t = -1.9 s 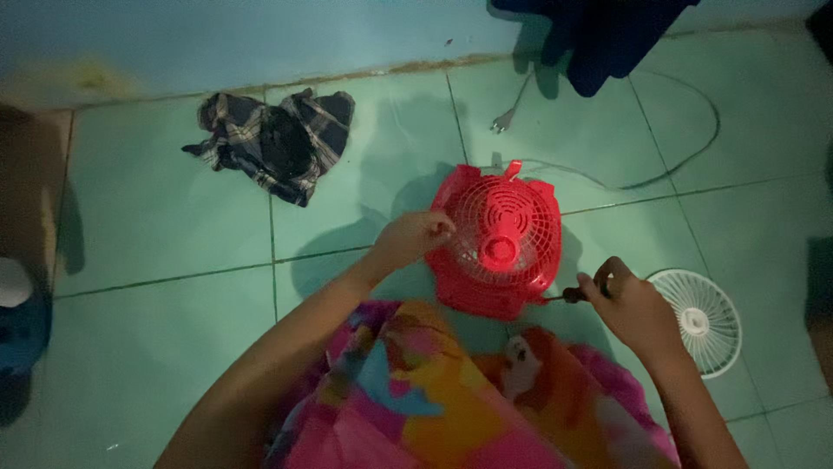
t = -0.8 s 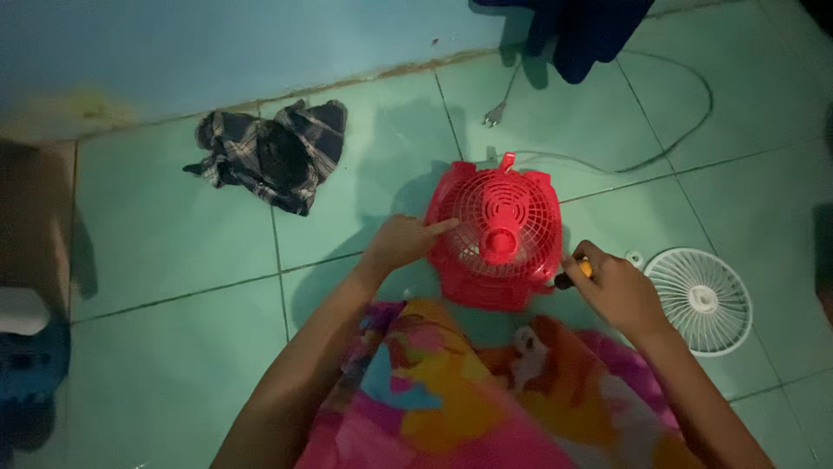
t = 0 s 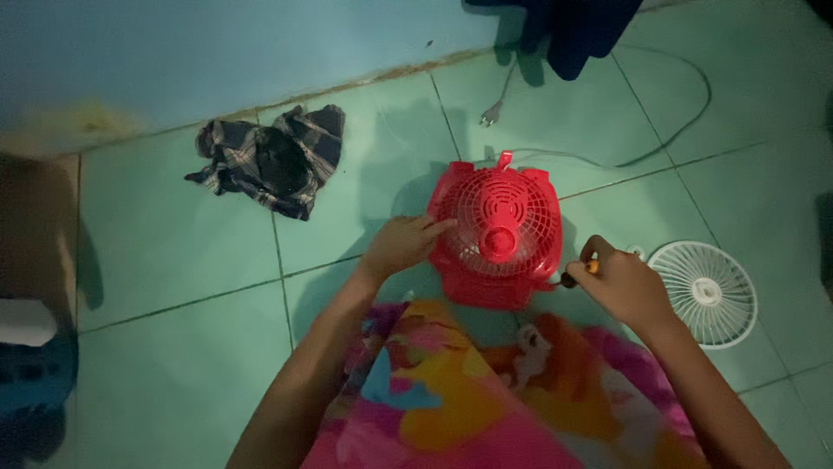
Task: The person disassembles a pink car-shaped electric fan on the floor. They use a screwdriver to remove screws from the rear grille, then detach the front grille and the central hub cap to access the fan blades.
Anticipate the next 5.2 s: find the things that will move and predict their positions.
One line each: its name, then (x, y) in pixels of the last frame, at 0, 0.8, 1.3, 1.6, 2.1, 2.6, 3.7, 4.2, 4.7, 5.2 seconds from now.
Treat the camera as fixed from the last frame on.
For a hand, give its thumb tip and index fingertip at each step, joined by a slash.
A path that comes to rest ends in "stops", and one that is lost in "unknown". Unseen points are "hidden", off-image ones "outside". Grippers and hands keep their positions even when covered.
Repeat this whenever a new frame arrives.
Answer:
left hand: (433, 242)/(453, 220) (457, 228)/(461, 229) (435, 206)/(463, 229) (444, 207)/(460, 229) (430, 206)/(448, 214) (442, 233)/(442, 237) (450, 285)/(466, 249) stops
right hand: (572, 267)/(590, 264) (574, 251)/(584, 258) (577, 246)/(583, 261) (581, 243)/(591, 257) (580, 244)/(602, 261) (578, 253)/(598, 264) (583, 244)/(611, 266) (579, 245)/(603, 261) (575, 253)/(596, 250) (573, 251)/(594, 258)

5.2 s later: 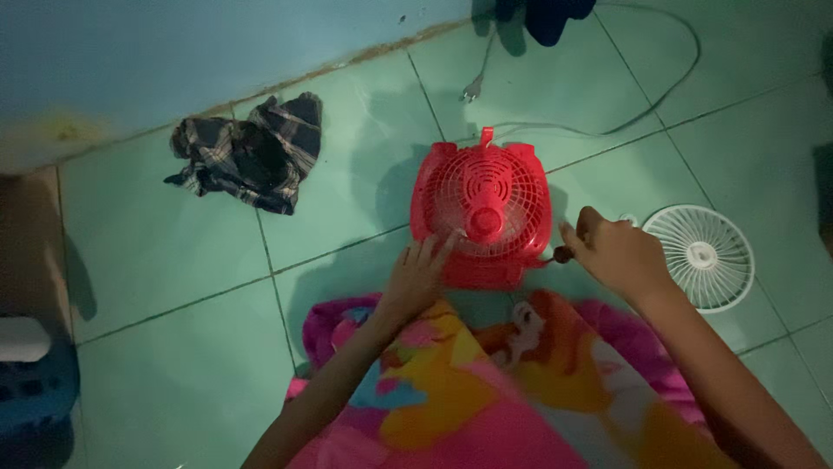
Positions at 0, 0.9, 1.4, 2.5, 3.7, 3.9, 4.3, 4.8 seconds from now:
left hand: (437, 269)/(455, 232) (436, 275)/(455, 233) (440, 274)/(457, 229) (478, 260)/(507, 227) (472, 261)/(487, 221) (470, 260)/(490, 219) (478, 267)/(493, 217) (478, 248)/(500, 211)
right hand: (562, 230)/(585, 236) (569, 237)/(591, 224) (568, 244)/(588, 226) (578, 237)/(599, 224) (560, 252)/(578, 227) (559, 256)/(585, 220) (567, 254)/(579, 226) (564, 269)/(570, 236)

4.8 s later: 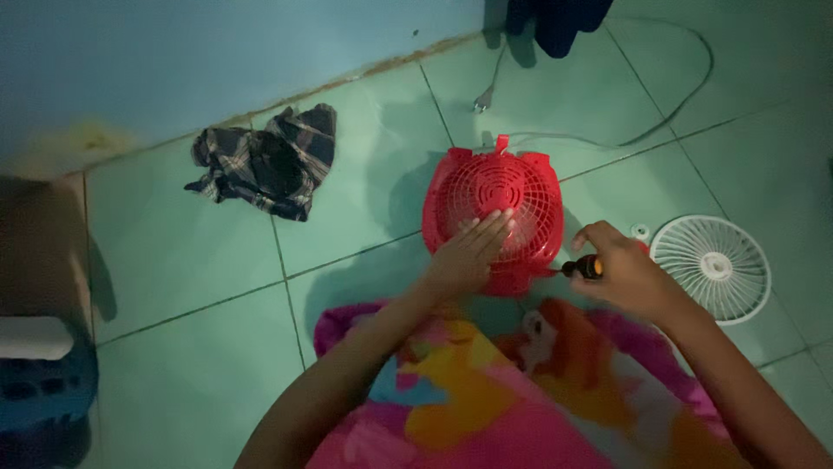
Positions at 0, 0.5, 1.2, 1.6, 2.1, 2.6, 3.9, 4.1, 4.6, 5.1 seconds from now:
left hand: (486, 257)/(509, 220) (483, 270)/(504, 225) (492, 267)/(506, 222) (480, 255)/(471, 246) (497, 235)/(486, 205) (495, 233)/(487, 202) (506, 237)/(490, 199) (499, 248)/(502, 209) (486, 240)/(501, 203) (488, 242)/(501, 205)
right hand: (572, 279)/(579, 246) (573, 253)/(590, 250) (580, 245)/(598, 252) (578, 247)/(595, 249) (570, 265)/(592, 248) (569, 247)/(595, 251) (559, 252)/(584, 249) (562, 250)/(585, 246) (563, 264)/(577, 241) (567, 248)/(588, 228)

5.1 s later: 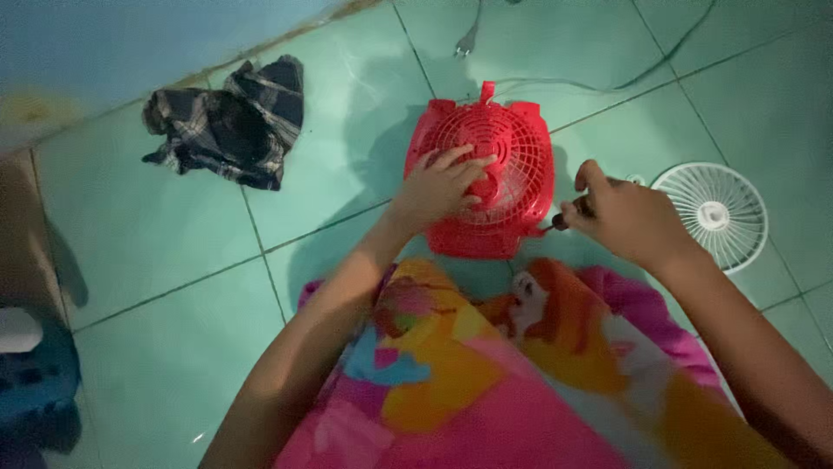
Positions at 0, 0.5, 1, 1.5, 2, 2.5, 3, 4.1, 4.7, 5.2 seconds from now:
left hand: (479, 205)/(492, 163) (494, 197)/(480, 167) (497, 192)/(472, 175) (498, 191)/(465, 163) (497, 188)/(466, 156) (499, 184)/(464, 156) (498, 187)/(471, 184) (480, 199)/(481, 164) (498, 206)/(475, 175) (481, 206)/(502, 186)
right hand: (564, 208)/(588, 184) (565, 205)/(595, 197) (571, 200)/(598, 199) (567, 197)/(594, 205) (556, 218)/(584, 185) (561, 228)/(593, 198) (534, 226)/(567, 199) (562, 206)/(587, 212) (569, 223)/(587, 197) (575, 220)/(585, 181)

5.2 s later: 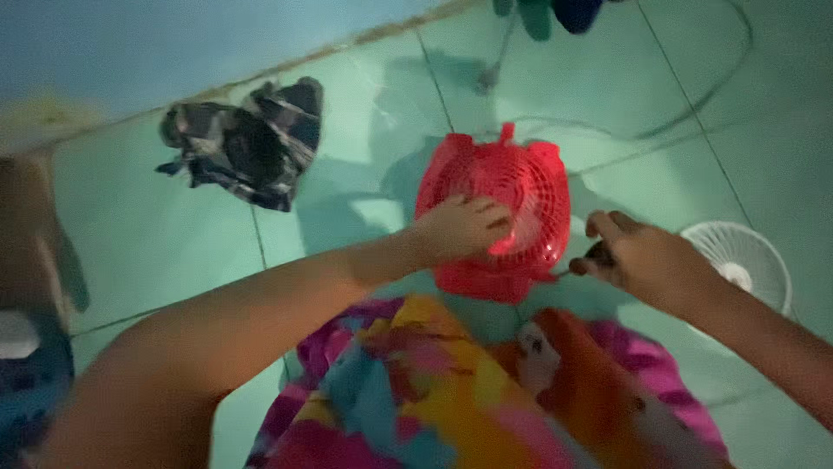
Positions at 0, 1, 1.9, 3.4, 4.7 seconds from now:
left hand: (488, 246)/(511, 228) (505, 243)/(512, 219) (506, 250)/(514, 231) (526, 231)/(548, 182) (537, 232)/(546, 183)
right hand: (585, 271)/(598, 231) (569, 282)/(559, 251) (561, 278)/(566, 252) (580, 261)/(585, 248) (581, 225)/(599, 241)

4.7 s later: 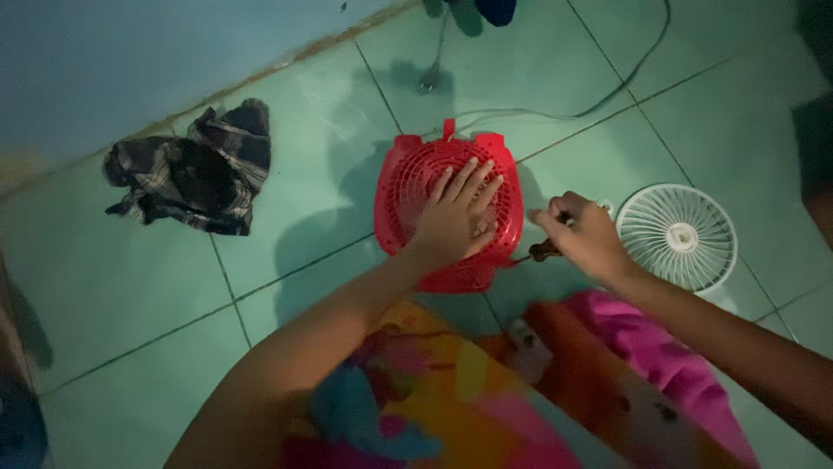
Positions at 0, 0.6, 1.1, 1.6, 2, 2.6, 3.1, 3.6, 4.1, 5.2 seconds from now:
black and yellow screwdriver: (543, 249) (543, 252) (542, 239) (540, 252) (543, 255) (545, 256) (540, 259) (519, 266) (516, 259) hidden
left hand: (495, 227)/(497, 179) (499, 237)/(498, 180) (494, 242)/(500, 178) (495, 239)/(495, 208) (491, 240)/(496, 185) stops
right hand: (533, 216)/(552, 229) (577, 184)/(583, 228) (542, 200)/(553, 204) (534, 258)/(549, 229) (545, 247)/(558, 231) (549, 228)/(558, 221) (534, 240)/(539, 221) (527, 267)/(514, 238) (498, 235)/(492, 234) (479, 272)/(479, 271)

